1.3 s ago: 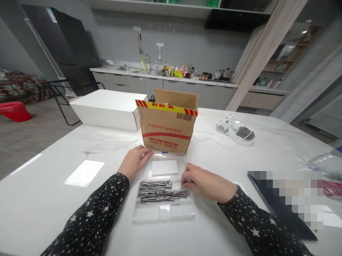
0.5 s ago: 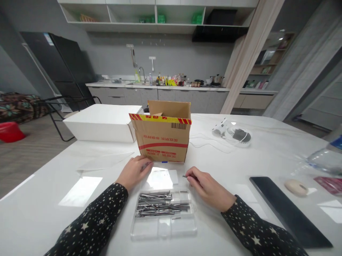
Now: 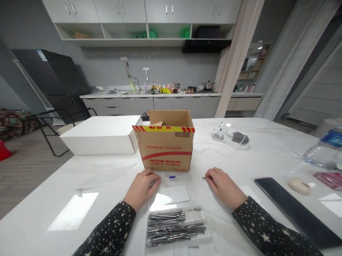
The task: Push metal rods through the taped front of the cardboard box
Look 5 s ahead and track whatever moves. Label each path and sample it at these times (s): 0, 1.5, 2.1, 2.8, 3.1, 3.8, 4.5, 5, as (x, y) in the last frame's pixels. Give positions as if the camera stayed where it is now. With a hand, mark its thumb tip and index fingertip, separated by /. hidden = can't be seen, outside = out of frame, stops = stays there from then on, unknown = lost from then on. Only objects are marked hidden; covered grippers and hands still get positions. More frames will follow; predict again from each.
short metal nail: (206, 177) (192, 125) (206, 123) (182, 137) (185, 137) (184, 137) (184, 135) (181, 139)
left hand: (159, 179)/(161, 183) (160, 125)/(159, 127) (148, 126)/(149, 133) (160, 135)/(159, 137) stops
right hand: (209, 178)/(207, 182) (196, 126)/(194, 129) (208, 124)/(207, 125) (183, 140)/(182, 140) (186, 139)/(184, 140) (186, 140)/(183, 142) (184, 135)/(194, 149) (182, 139)/(194, 150)

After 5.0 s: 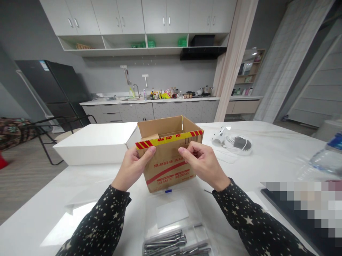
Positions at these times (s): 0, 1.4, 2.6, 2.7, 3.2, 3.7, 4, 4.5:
short metal nail: (180, 149) (183, 149) (181, 145) (181, 145) (182, 143) (182, 142) (182, 142) (183, 145)
left hand: (156, 147)/(156, 145) (165, 148)/(170, 139) (167, 150)/(168, 140) stops
right hand: (180, 149)/(193, 160) (187, 152)/(182, 148) (186, 146)/(182, 144) (186, 146)/(181, 144) (188, 143)/(183, 140) (188, 143)/(183, 140) (184, 145)/(182, 141) (183, 144)/(184, 145)

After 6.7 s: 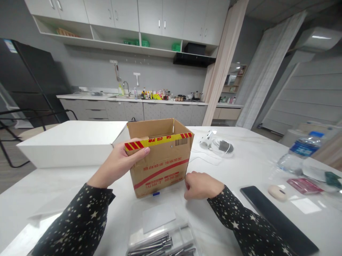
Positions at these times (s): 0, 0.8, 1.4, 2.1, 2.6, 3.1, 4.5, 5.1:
short metal nail: (188, 198) (170, 168) (152, 154) (145, 159) (144, 158) (144, 156) hidden (148, 151)
left hand: (151, 151)/(151, 145) (149, 148)/(149, 150) (145, 144)/(146, 150) (143, 151)/(141, 147) (141, 155)/(143, 147) (142, 154)/(145, 147) (146, 155)/(148, 151) (149, 161)/(154, 152)
right hand: (189, 196)/(190, 192) (167, 173)/(168, 172) (156, 165)/(153, 158) (153, 166)/(148, 159) (153, 164)/(148, 158) (153, 162)/(148, 156) (171, 142)/(172, 148) (189, 146)/(185, 146)

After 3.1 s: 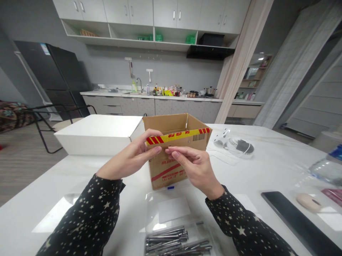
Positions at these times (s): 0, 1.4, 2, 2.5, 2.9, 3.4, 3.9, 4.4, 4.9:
left hand: (162, 147)/(164, 140) (166, 148)/(167, 144) (167, 154)/(171, 147) (170, 152)/(166, 154) (165, 144)/(164, 151) (164, 144)/(163, 144) (161, 140)/(153, 131) (161, 144)/(154, 133) (159, 144)/(156, 135)
right hand: (172, 155)/(167, 150) (191, 136)/(191, 143) (208, 142)/(205, 142) (209, 140)/(205, 139) (205, 136)/(205, 125) (202, 135)/(202, 132) (197, 138)/(198, 132) (196, 142)/(195, 134) (199, 145)/(194, 141)

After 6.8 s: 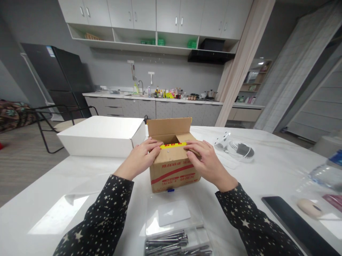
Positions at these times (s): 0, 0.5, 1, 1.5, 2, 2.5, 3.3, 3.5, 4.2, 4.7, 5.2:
left hand: (160, 147)/(165, 146) (165, 149)/(167, 150) (153, 149)/(163, 149) (155, 148)/(162, 153) (153, 148)/(160, 153) (152, 148)/(161, 150) (154, 148)/(165, 145) (155, 148)/(164, 144) (156, 165)/(157, 153) stops
right hand: (189, 152)/(184, 151) (191, 150)/(187, 151) (194, 150)/(190, 144) (198, 138)/(189, 144) (197, 141)/(186, 149) (192, 141)/(195, 154) (191, 142)/(188, 150) (193, 142)/(187, 145) (196, 165)/(190, 155) (188, 246)/(192, 245) (183, 255)/outside

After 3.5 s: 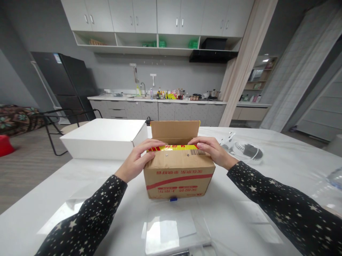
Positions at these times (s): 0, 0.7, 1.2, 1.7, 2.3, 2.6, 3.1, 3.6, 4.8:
left hand: (155, 152)/(165, 147) (157, 169)/(158, 157) stops
right hand: (196, 144)/(190, 147) (200, 169)/(193, 159) outside outside outside outside outside outside (201, 124)/(204, 128)

